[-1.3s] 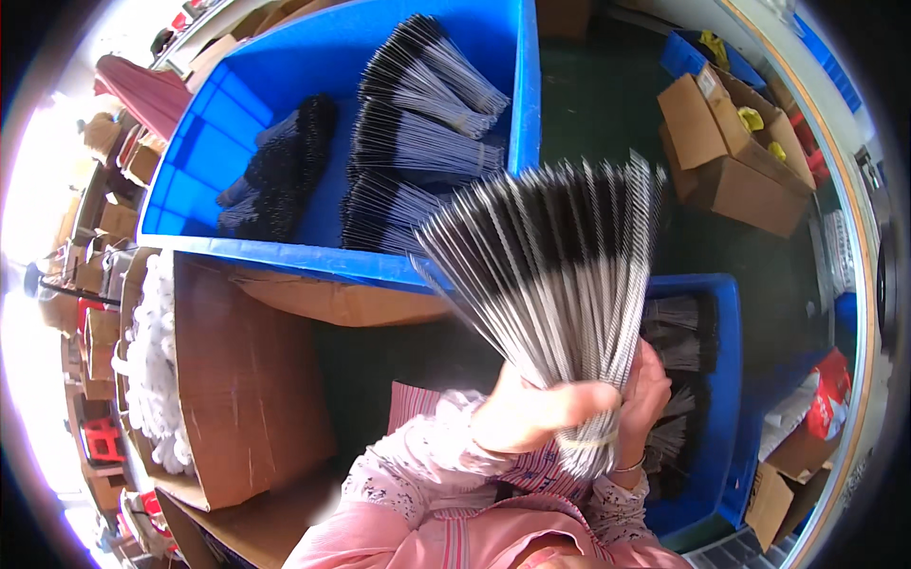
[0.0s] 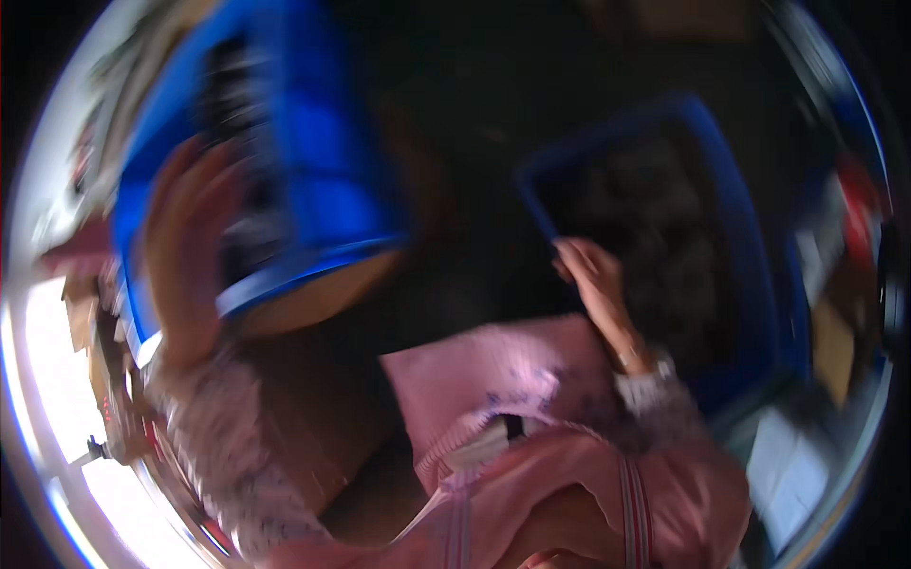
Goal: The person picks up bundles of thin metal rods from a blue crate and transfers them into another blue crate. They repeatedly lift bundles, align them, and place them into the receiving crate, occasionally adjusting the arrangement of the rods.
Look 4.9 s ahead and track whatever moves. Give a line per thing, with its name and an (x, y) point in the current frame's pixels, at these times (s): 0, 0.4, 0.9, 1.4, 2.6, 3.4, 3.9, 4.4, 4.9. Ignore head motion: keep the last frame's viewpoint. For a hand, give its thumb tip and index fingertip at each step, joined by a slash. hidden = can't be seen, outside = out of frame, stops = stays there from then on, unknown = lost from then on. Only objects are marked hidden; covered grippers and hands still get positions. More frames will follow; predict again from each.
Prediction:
bundle of black-tipped metal rods: hidden (681, 340) (681, 340) (675, 344) (622, 279) (583, 223) (578, 226) (571, 223) (562, 237)
bundle of black-tipped metal rods: hidden hidden hidden hidden hidden (681, 202) (722, 242) (681, 207) (663, 219)
left hand: (185, 188)/(198, 143) (378, 263)/(407, 196) (680, 391)/(701, 367) (643, 367)/(647, 338) (623, 286)/(637, 307) (610, 298)/(623, 266) (616, 281)/(616, 260) (618, 274)/(617, 249) (614, 245)/(614, 246)
right hand: (563, 247)/(559, 247) (700, 330)/(693, 331) (686, 284)/(705, 275) (687, 310)/(688, 294) (614, 350)/(624, 326) (661, 199)/(691, 218) (739, 257)/(703, 242) (699, 245)/(646, 198) (693, 216)/(634, 218)

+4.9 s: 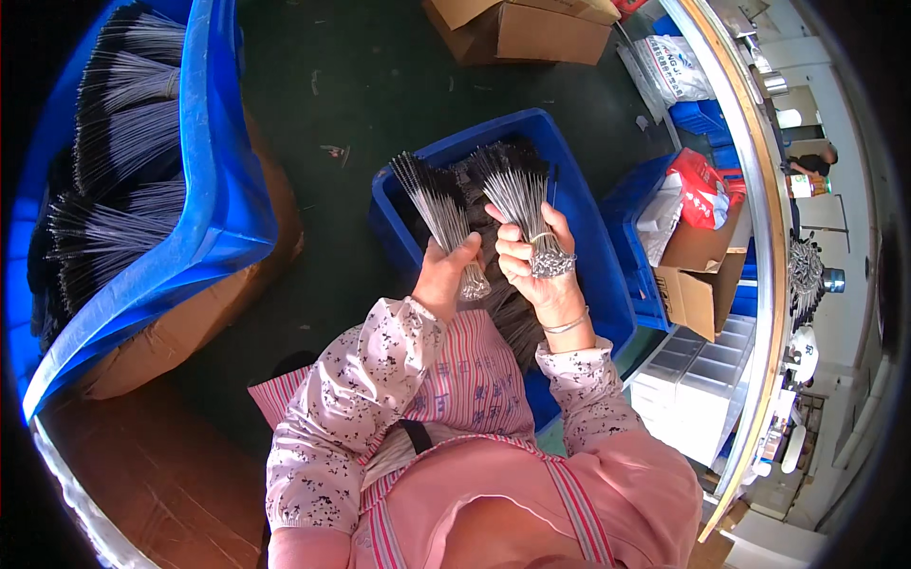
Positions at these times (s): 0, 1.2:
bundle of black-tipped metal rods: (444, 220) (462, 211)
right hand: (551, 202)/(496, 207) (542, 219)/(486, 216)

